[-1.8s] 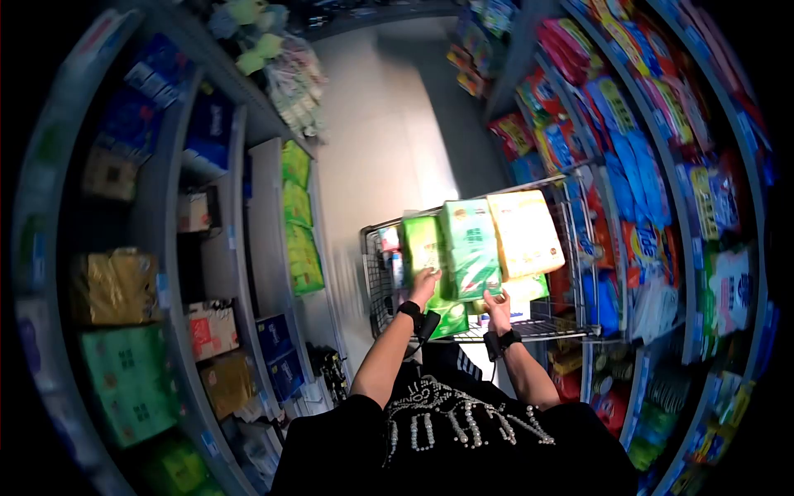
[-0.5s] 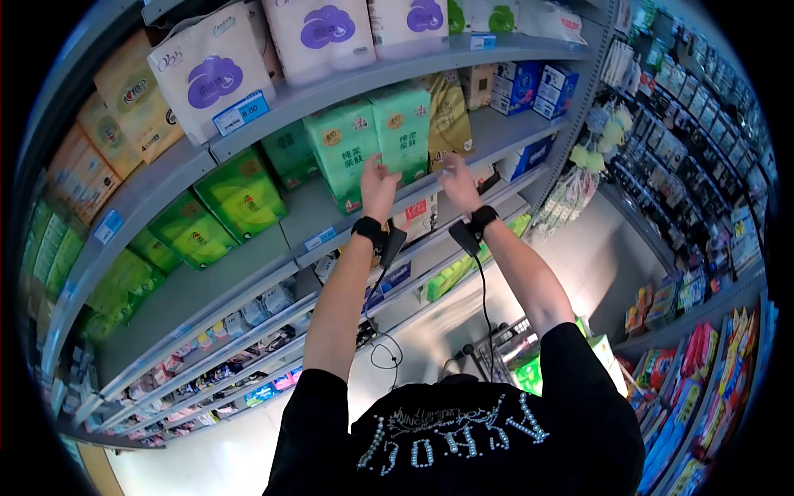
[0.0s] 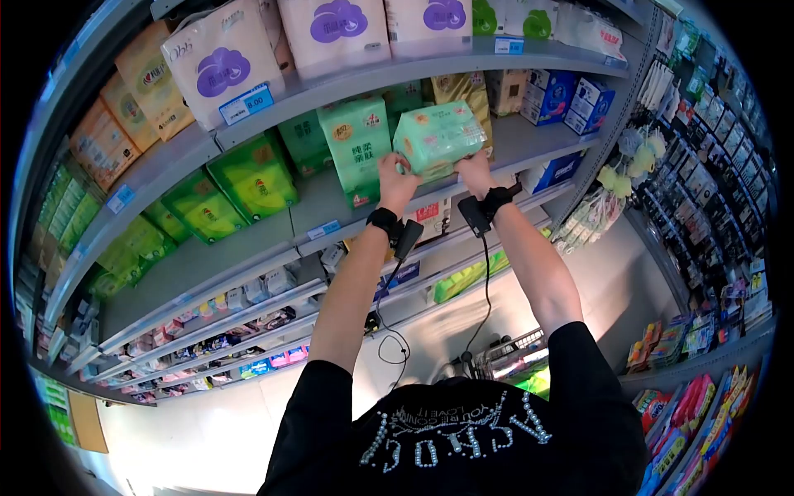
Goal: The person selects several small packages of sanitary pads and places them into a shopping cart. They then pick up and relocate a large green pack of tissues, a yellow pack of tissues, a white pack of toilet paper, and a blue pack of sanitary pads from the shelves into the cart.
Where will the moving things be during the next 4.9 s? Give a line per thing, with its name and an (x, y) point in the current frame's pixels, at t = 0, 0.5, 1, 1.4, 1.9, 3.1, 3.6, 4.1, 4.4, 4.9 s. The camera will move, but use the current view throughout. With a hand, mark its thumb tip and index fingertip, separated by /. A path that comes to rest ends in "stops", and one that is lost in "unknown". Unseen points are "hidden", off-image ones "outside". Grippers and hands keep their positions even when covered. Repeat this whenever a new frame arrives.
mint green tissue pack: (438, 140) (471, 160) (526, 362) (530, 417) (531, 413) (569, 377) stops
left hand: (417, 174)/(401, 151) (473, 196)/(441, 133) (540, 338)/(540, 341) (533, 403)/(533, 406) (534, 396)/(535, 398) (570, 370)/(567, 357) (540, 368)/(537, 365) (443, 301)/(443, 298) (388, 217)/(392, 216) (351, 159)/(323, 150)
right hand: (456, 159)/(454, 142) (498, 188)/(498, 176) (528, 390)/(531, 376) (525, 441)/(529, 430) (529, 438)/(526, 427) (545, 405)/(538, 411) (522, 410)/(520, 409) (491, 337)/(488, 335) (450, 231)/(447, 232) (377, 171)/(385, 146)

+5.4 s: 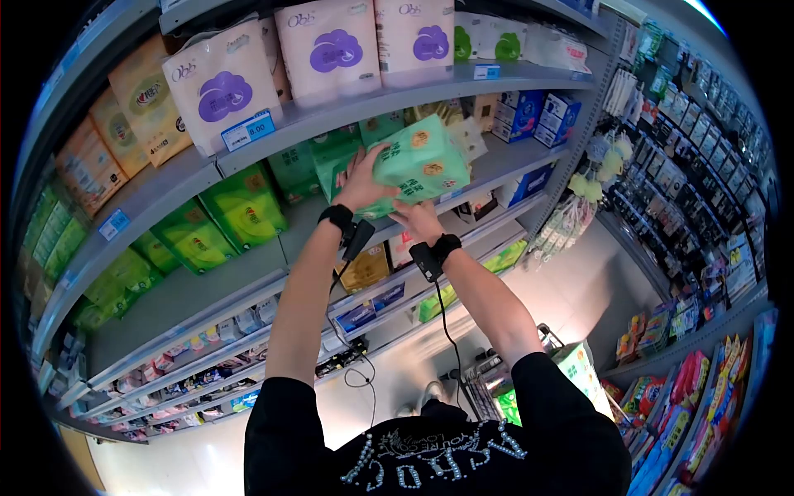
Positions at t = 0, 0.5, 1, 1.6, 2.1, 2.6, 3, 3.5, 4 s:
mint green tissue pack: (407, 165) (531, 295) (558, 471) (548, 471) (561, 455) (552, 461) stops
left hand: (397, 191)/(386, 140) (520, 288)/(514, 278) (565, 445)/(560, 451) (557, 449)/(549, 457) (548, 439)/(549, 425) (539, 441)/(543, 429) (518, 417)/(516, 414) (458, 329)/(460, 327) (432, 196)/(430, 190)
right hand: (398, 198)/(399, 186) (544, 322)/(539, 311) (566, 484)/(564, 470) (551, 479)/(552, 474) (549, 463)/(541, 459) (549, 473)/(555, 474) (547, 459)/(549, 456) (516, 354)/(514, 353) (496, 205)/(492, 203)

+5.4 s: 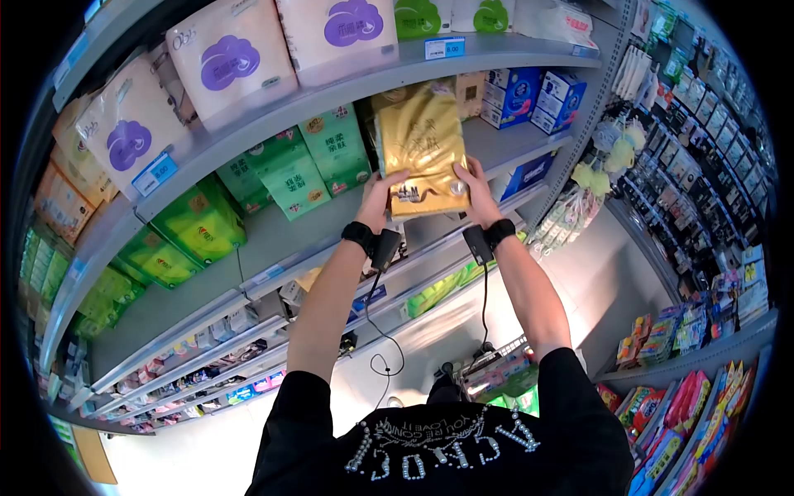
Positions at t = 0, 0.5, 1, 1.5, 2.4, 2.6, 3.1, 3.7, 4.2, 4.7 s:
gold tissue pack: (423, 151) (508, 311) (512, 366) (517, 366) (537, 396) (544, 392) (575, 392) (575, 403) (591, 405) (624, 399)
left hand: (408, 169)/(402, 165) (474, 325)/(478, 321) (485, 368)/(486, 373) (487, 367)/(491, 368) (501, 392)/(504, 393) (513, 393)/(516, 389) (563, 398)/(563, 384) (581, 412)/(572, 399) (552, 402)/(551, 400) (448, 350)/(449, 346)
right hand: (458, 164)/(458, 154) (541, 321)/(529, 310) (541, 380)/(532, 369) (545, 387)/(544, 374) (561, 423)/(563, 408) (573, 415)/(574, 401) (614, 405)/(609, 393) (590, 427)/(601, 419) (591, 430)/(601, 427) (510, 371)/(513, 365)

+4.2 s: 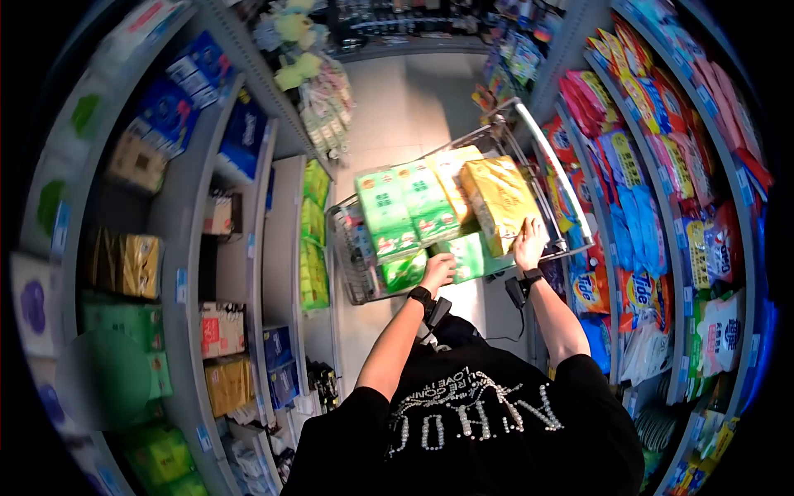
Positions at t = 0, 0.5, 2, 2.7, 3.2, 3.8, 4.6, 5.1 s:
gold tissue pack: (502, 203) (526, 164) stops
white toilet paper pack with purple logo: (36, 308) (36, 308) hidden (287, 225) (404, 243) (388, 233) (407, 233) (401, 237)
left hand: (453, 257)/(453, 253) (331, 329)/(330, 324) unknown
right hand: (522, 229)/(527, 216) (392, 279)/(389, 272) (36, 277)/(31, 269) (302, 217)/(301, 212) (436, 225)/(423, 220) (406, 212)/(388, 197) (406, 223)/(400, 206) (410, 231)/(392, 209)

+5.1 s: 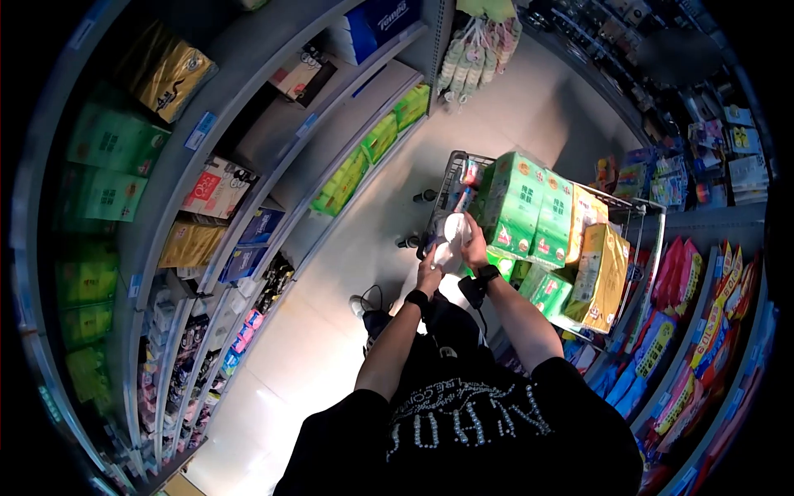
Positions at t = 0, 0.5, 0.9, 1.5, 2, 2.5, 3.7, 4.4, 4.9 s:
white toilet paper pack with purple logo: hidden hidden hidden hidden hidden hidden (445, 223) (454, 154) (482, 181)
left hand: (442, 262)/(436, 240) (406, 269)/(405, 260) (269, 245)/(271, 235) unknown
right hand: (464, 243)/(466, 210) (466, 268)/(465, 267) (375, 216)/(375, 219) unknown

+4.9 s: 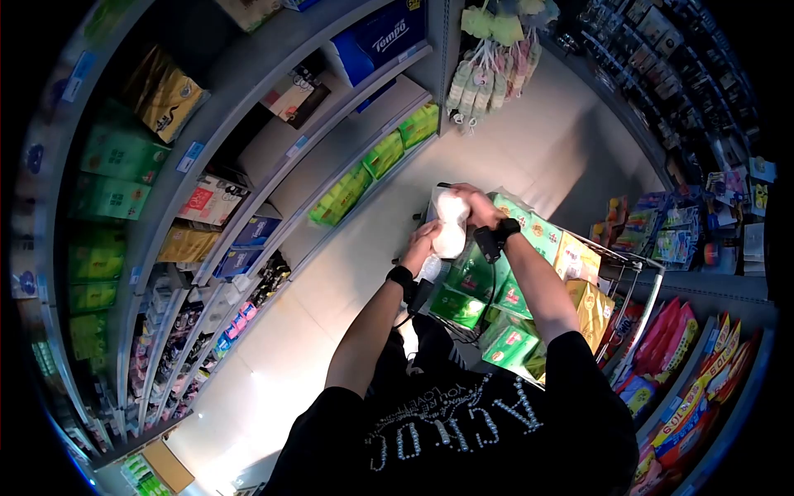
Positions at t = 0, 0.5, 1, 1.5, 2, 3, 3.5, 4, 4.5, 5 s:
white toilet paper pack with purple logo: (450, 223) (456, 234) (456, 235) (455, 237) (457, 235) (493, 195) stops
left hand: (438, 224)/(444, 222) (444, 242)/(444, 222) (437, 235)/(444, 223) (445, 240)/(443, 221) (437, 241)/(433, 226) (313, 261)/(319, 252) (314, 169)/(320, 159) outside outside outside
right hand: (454, 188)/(449, 189) (471, 211)/(460, 201) (469, 209)/(460, 196) (466, 217)/(467, 203) (474, 212)/(474, 201) (423, 247)/(413, 237) (447, 131)/(437, 122) (441, 3)/(436, 3) outside outside

